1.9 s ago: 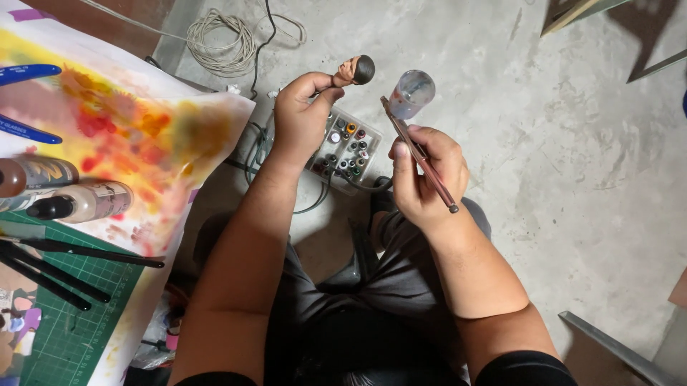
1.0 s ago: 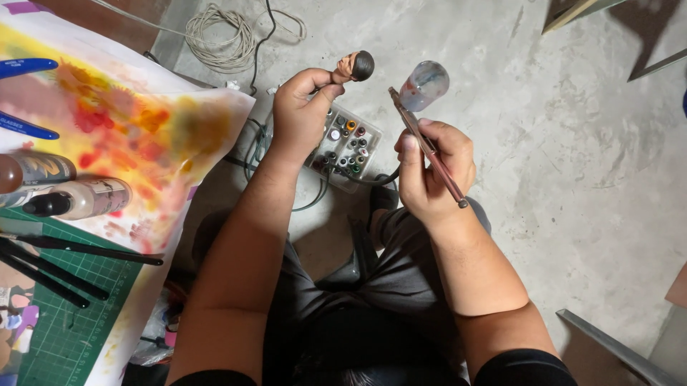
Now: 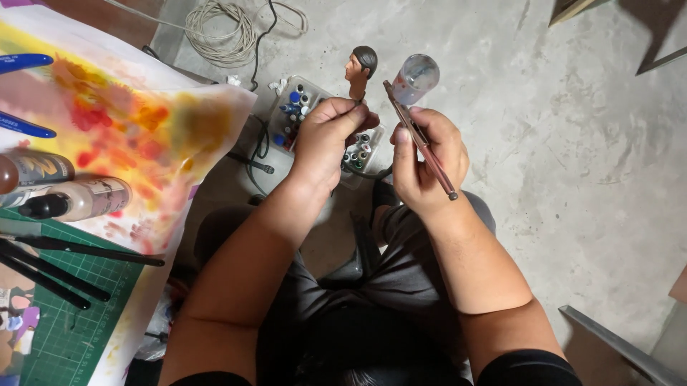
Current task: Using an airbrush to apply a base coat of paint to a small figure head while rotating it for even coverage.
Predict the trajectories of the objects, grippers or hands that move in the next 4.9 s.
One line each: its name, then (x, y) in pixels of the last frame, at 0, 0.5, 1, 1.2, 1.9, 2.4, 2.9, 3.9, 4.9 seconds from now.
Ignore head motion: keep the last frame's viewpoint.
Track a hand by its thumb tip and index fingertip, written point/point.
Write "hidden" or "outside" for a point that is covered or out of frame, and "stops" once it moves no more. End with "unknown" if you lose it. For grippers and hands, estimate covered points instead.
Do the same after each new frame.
left hand: (367, 107)/(367, 108) (369, 106)/(367, 109) (369, 106)/(367, 107) (369, 106)/(366, 108) (366, 104)/(363, 104) (371, 105)/(364, 105) (372, 106)/(366, 105) (362, 100)/(357, 99) (365, 101)/(357, 97)

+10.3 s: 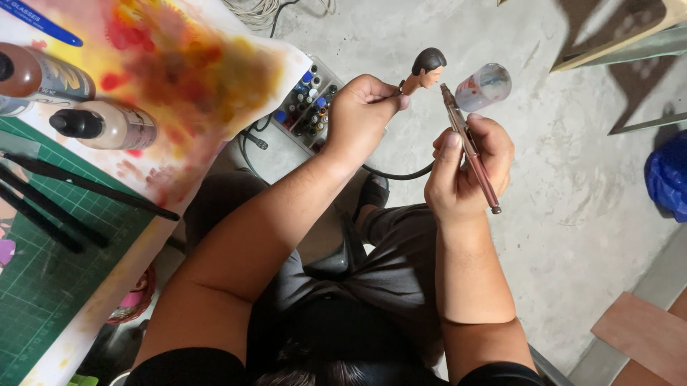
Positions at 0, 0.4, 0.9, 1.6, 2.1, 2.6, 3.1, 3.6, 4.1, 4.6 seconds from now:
small dark-haired figure head on a stick: (427, 68) (426, 69) (426, 68) (426, 68) (428, 68) (427, 67) (420, 59) (414, 61) stops
red-handled airbrush with clear paint cup: (467, 144) (464, 143) (463, 142) (460, 143) (466, 141) (466, 140) (460, 140) (447, 134) (445, 132) (454, 136)
left hand: (405, 99)/(399, 94) (406, 100)/(397, 95) (405, 99)/(397, 94) (401, 96)/(396, 92) (402, 97)/(395, 92) (401, 96)/(394, 92) (401, 93)/(392, 91) (403, 99)/(391, 101) (401, 99)/(391, 101) (393, 89)/(387, 95)
right hand: (459, 135)/(470, 124) (456, 136)/(466, 129) (454, 133)/(465, 127) (450, 133)/(462, 128) (458, 133)/(469, 126) (459, 134)/(470, 127) (450, 132)/(463, 119) (437, 130)/(453, 117) (434, 129)/(451, 120) (443, 132)/(461, 115)

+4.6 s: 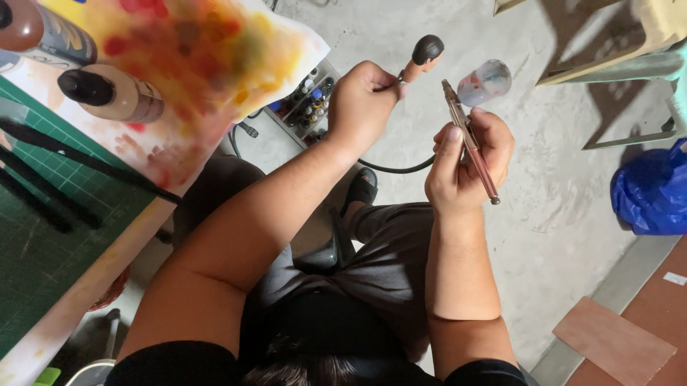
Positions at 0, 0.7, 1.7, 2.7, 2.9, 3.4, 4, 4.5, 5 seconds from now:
small dark-haired figure head on a stick: (425, 55) (426, 57) (427, 57) (427, 57) (427, 56) (427, 61) (416, 65) stops
red-handled airbrush with clear paint cup: (467, 137) (472, 145) (468, 143) (475, 140) (462, 142) (479, 144) (473, 151) (467, 149) (467, 149)
left hand: (404, 86)/(397, 91) (399, 73)/(391, 73) (397, 74)/(390, 76) (399, 74)/(390, 77) (396, 74)/(390, 76) (401, 73)/(392, 76) (400, 67)/(392, 68) stops
right hand: (457, 132)/(476, 117) (460, 141)/(478, 134) (456, 140)/(472, 134) (465, 136)/(483, 130) (450, 138)/(467, 132) (469, 139)/(485, 129) (462, 145)/(480, 131) (455, 143)/(474, 135) (455, 144)/(473, 136)

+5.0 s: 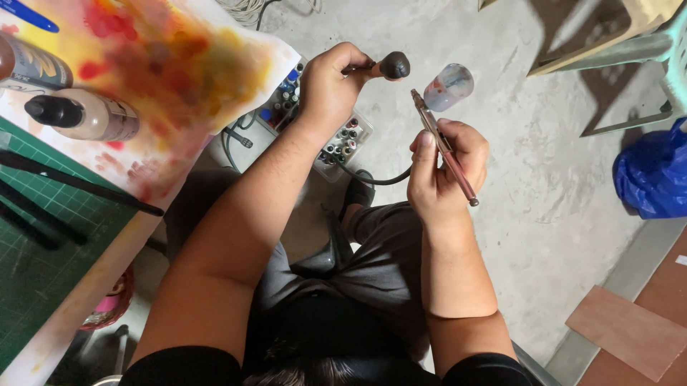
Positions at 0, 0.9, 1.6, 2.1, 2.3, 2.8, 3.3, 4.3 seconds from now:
left hand: (377, 69)/(369, 72) (381, 66)/(369, 71) (389, 73)/(378, 80) (378, 78)/(380, 80) (379, 77)/(377, 80) (383, 77)/(377, 81) (387, 76)/(382, 80) (391, 81)/(383, 83)

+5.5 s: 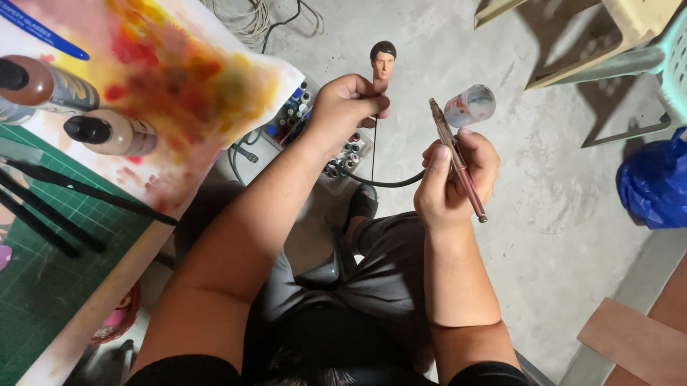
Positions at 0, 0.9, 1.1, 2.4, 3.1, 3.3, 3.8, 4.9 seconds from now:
small dark-haired figure head on a stick: (382, 62) (391, 76) (397, 82) (407, 89) (405, 89) (407, 89) (409, 91) (393, 76)
red-handled airbrush with clear paint cup: (454, 154) (449, 157) (448, 158) (442, 150) (442, 151) (442, 151) (441, 151) (440, 162)
left hand: (391, 101)/(381, 99) (397, 116)/(385, 112) (402, 123)/(389, 119) (407, 128)/(389, 123) (405, 128)/(387, 122) (406, 129)/(387, 123) (408, 129)/(388, 126) (399, 118)/(379, 118)
right hand: (446, 147)/(460, 135) (440, 147)/(451, 138) (440, 148)/(452, 138) (432, 146)/(447, 140) (433, 145)/(448, 141) (432, 146)/(447, 142) (431, 147)/(447, 141) (431, 159)/(447, 145)

